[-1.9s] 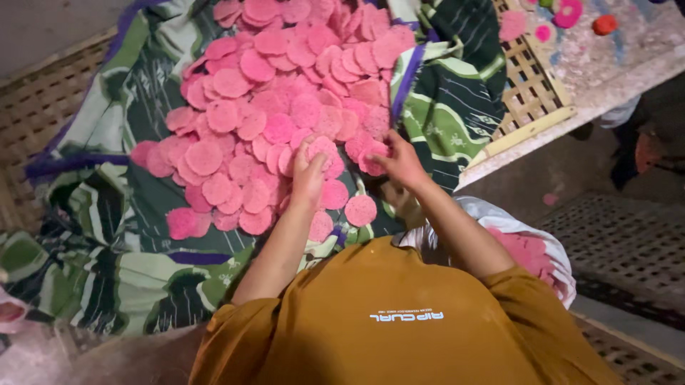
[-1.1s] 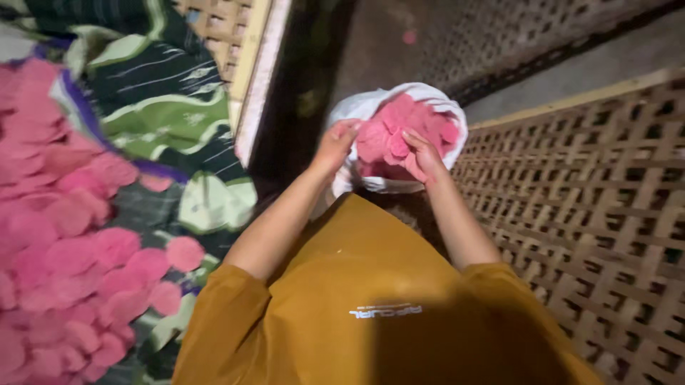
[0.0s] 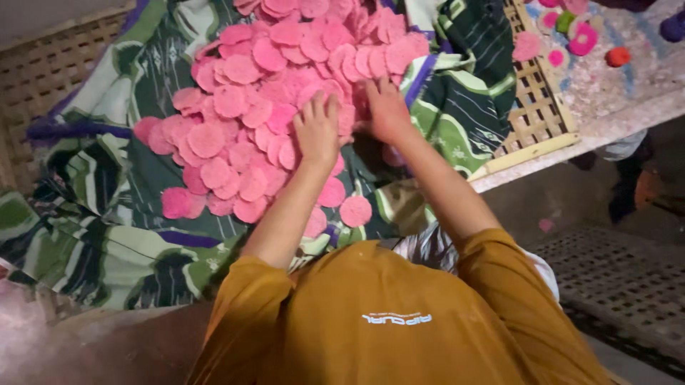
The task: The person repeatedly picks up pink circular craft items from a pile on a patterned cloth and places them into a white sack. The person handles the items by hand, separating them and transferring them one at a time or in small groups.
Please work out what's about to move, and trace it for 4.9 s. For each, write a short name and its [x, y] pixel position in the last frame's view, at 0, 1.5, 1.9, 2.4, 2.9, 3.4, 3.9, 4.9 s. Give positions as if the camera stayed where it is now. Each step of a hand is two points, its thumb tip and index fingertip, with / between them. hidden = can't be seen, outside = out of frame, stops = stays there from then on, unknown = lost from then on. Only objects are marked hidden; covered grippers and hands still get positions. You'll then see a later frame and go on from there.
white sack: [530, 267] [530, 267] [530, 267] [490, 268] [502, 271] [497, 267] [499, 269] [518, 264]
handful of pink discs: hidden [519, 198] [499, 267] hidden hidden hidden hidden hidden
handful of pink discs: hidden [553, 255] [512, 297] hidden hidden hidden hidden hidden
left hand: [347, 140]/[332, 96] [514, 204]/[520, 199] [510, 278]/[504, 271] [492, 222]/[488, 218] [493, 224]/[489, 201] [454, 234]/[444, 236] [462, 229]/[448, 227] [513, 227]/[519, 203]
right hand: [357, 127]/[364, 83] [560, 260]/[564, 249] [520, 303]/[526, 300] [494, 301]/[494, 304] [505, 306]/[515, 313] [540, 308]/[531, 308] [540, 314]/[530, 306] [557, 279]/[563, 274]

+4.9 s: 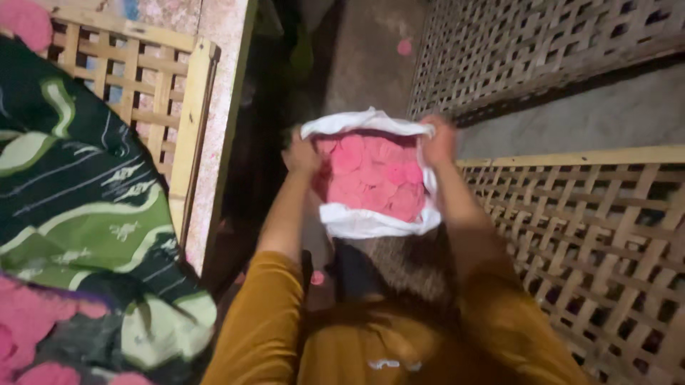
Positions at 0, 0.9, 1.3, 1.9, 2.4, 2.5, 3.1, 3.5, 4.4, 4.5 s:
handful of pink discs: hidden hidden hidden outside outside outside [343, 209] hidden hidden hidden
handful of pink discs: hidden hidden hidden [19, 335] outside [20, 335] [371, 209] hidden hidden hidden
handful of pink discs: hidden hidden hidden hidden hidden hidden hidden hidden [52, 301] [39, 309]
left hand: [325, 160]/[307, 131] [131, 367]/[99, 361] [84, 361]/outside outside outside outside [335, 214]/[317, 188] [239, 276]/[214, 258] [62, 367]/[28, 361] [56, 373]/[13, 378]
right hand: [419, 137]/[420, 125] [152, 312]/[125, 308] [60, 314]/[27, 300] outside outside [15, 324]/[20, 324] [360, 201]/[355, 186] [329, 157]/[334, 133] [66, 306]/[32, 290] [54, 307]/[19, 301]

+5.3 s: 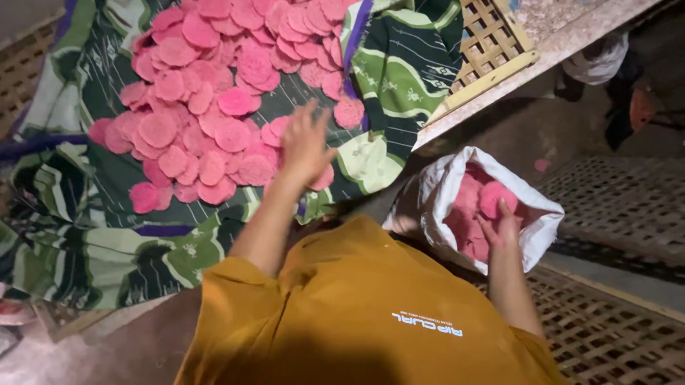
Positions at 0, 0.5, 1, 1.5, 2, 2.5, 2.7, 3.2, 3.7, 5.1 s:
handful of pink discs: hidden hidden [277, 155] [334, 151] [500, 208] hidden hidden hidden hidden hidden
handful of pink discs: hidden hidden hidden hidden hidden hidden hidden [212, 120] [304, 126] hidden
handful of pink discs: hidden hidden hidden hidden hidden hidden hidden [290, 130] [336, 132] hidden
left hand: [335, 154]/[328, 110] [255, 132]/[255, 118] [246, 176]/[241, 151] [272, 166]/[257, 138] [432, 199]/[438, 166] [261, 160]/[237, 134] [232, 156]/[191, 129] [219, 132]/[196, 109] [305, 143]/[294, 109] [220, 127]/[208, 118]
right hand: [504, 191]/[496, 188] [304, 190]/[293, 163] [289, 153]/[266, 124] [335, 151]/[329, 151] [517, 202]/[509, 197] [391, 136]/[391, 120] [277, 160]/[260, 123] [286, 132]/[286, 117] [345, 129]/[330, 122] [248, 133]/[251, 93]

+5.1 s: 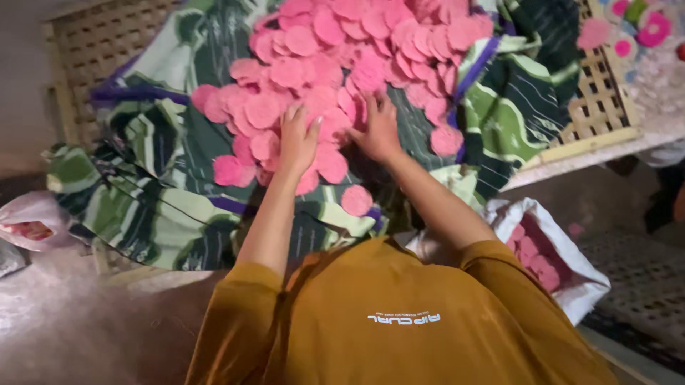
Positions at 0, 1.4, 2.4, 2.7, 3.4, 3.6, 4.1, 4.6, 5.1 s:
handful of pink discs: hidden [470, 197] [563, 238] hidden hidden hidden hidden hidden hidden
handful of pink discs: hidden hidden hidden [311, 165] [313, 171] [313, 134] [535, 221] hidden hidden
handful of pink discs: hidden hidden hidden [347, 175] [346, 173] [384, 165] [582, 244] hidden hidden
left hand: [323, 120]/[314, 108] [441, 160]/[453, 131] [517, 211]/[530, 200] [317, 187]/[298, 147] [320, 173]/[318, 151] [323, 144]/[305, 116] [526, 219]/[533, 204] [559, 251]/[572, 245] [359, 225]/[354, 198]
right hand: [346, 130]/[362, 95] [473, 212]/[474, 188] [562, 240]/[559, 222] [345, 184]/[345, 175] [345, 176]/[346, 160] [389, 168]/[392, 151] [587, 255]/[591, 237] [599, 260]/[600, 242] [387, 206]/[382, 184]

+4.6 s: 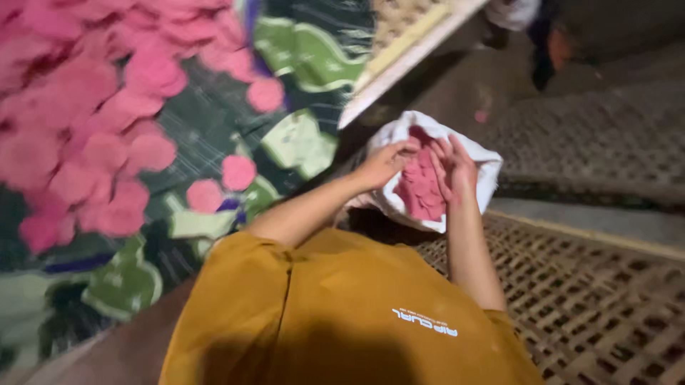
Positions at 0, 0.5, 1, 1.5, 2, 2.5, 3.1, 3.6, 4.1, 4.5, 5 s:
handful of pink discs: hidden hidden [68, 169] [58, 141] [417, 177] hidden hidden hidden hidden hidden hidden
handful of pink discs: hidden hidden [134, 140] [150, 121] [446, 187] hidden hidden hidden hidden hidden hidden
handful of pink discs: hidden hidden hidden hidden hidden hidden hidden outside [227, 19] [449, 175] hidden
handful of pink discs: hidden hidden hidden hidden hidden hidden hidden outside [362, 99] [483, 204] hidden
left hand: [404, 156]/[413, 146] [181, 204]/[158, 178] [71, 177]/[40, 165] [68, 151]/[31, 128] [414, 176]/[422, 164] [379, 120]/[390, 101] [168, 26]/outside outside [216, 21]/[208, 4] [439, 169]/[445, 160] [432, 176]/[435, 165]
right hand: [445, 152]/[446, 133] [209, 173]/[190, 152] [144, 151]/[119, 123] [153, 124]/[153, 103] [455, 183]/[447, 176] [432, 120]/[427, 96] [210, 28]/outside [238, 1]/outside [390, 103]/[365, 75] [509, 211]/[491, 188] [484, 184]/[477, 181]

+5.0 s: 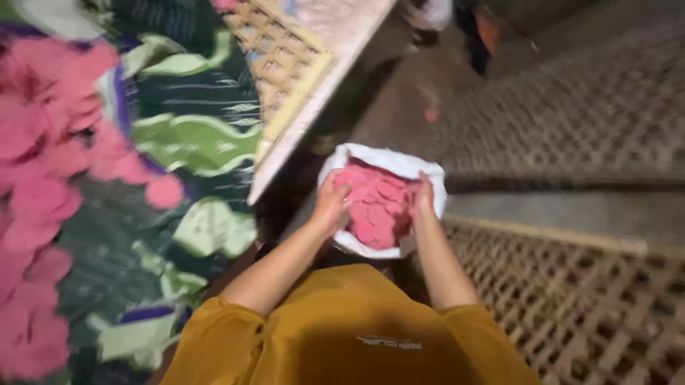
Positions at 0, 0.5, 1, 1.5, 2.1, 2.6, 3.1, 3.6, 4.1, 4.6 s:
handful of pink discs: hidden hidden [11, 148] [75, 146] [370, 180] hidden hidden hidden hidden hidden
handful of pink discs: hidden hidden [35, 80] [174, 114] hidden hidden hidden hidden hidden hidden
handful of pink discs: hidden hidden hidden hidden hidden hidden hidden [38, 157] [111, 150] [357, 175]
handful of pink discs: hidden hidden hidden hidden hidden hidden hidden [93, 103] [157, 131] [391, 182]
left hand: [347, 184]/[347, 172] [75, 150]/[64, 139] outside [41, 142]/[62, 115] [359, 161]/[368, 163] [136, 151]/[121, 133] [105, 166]/[67, 136] [49, 163]/[29, 144] [107, 156]/[101, 138] [362, 174]/[365, 166]
right hand: [418, 170]/[414, 168] [99, 113]/[75, 88] [40, 73]/[27, 56] [173, 104]/[164, 88] [418, 156]/[426, 166] [219, 131]/[213, 119] [96, 130]/[80, 114] [95, 100]/[63, 74] [162, 106]/[150, 90] [408, 171]/[395, 163]

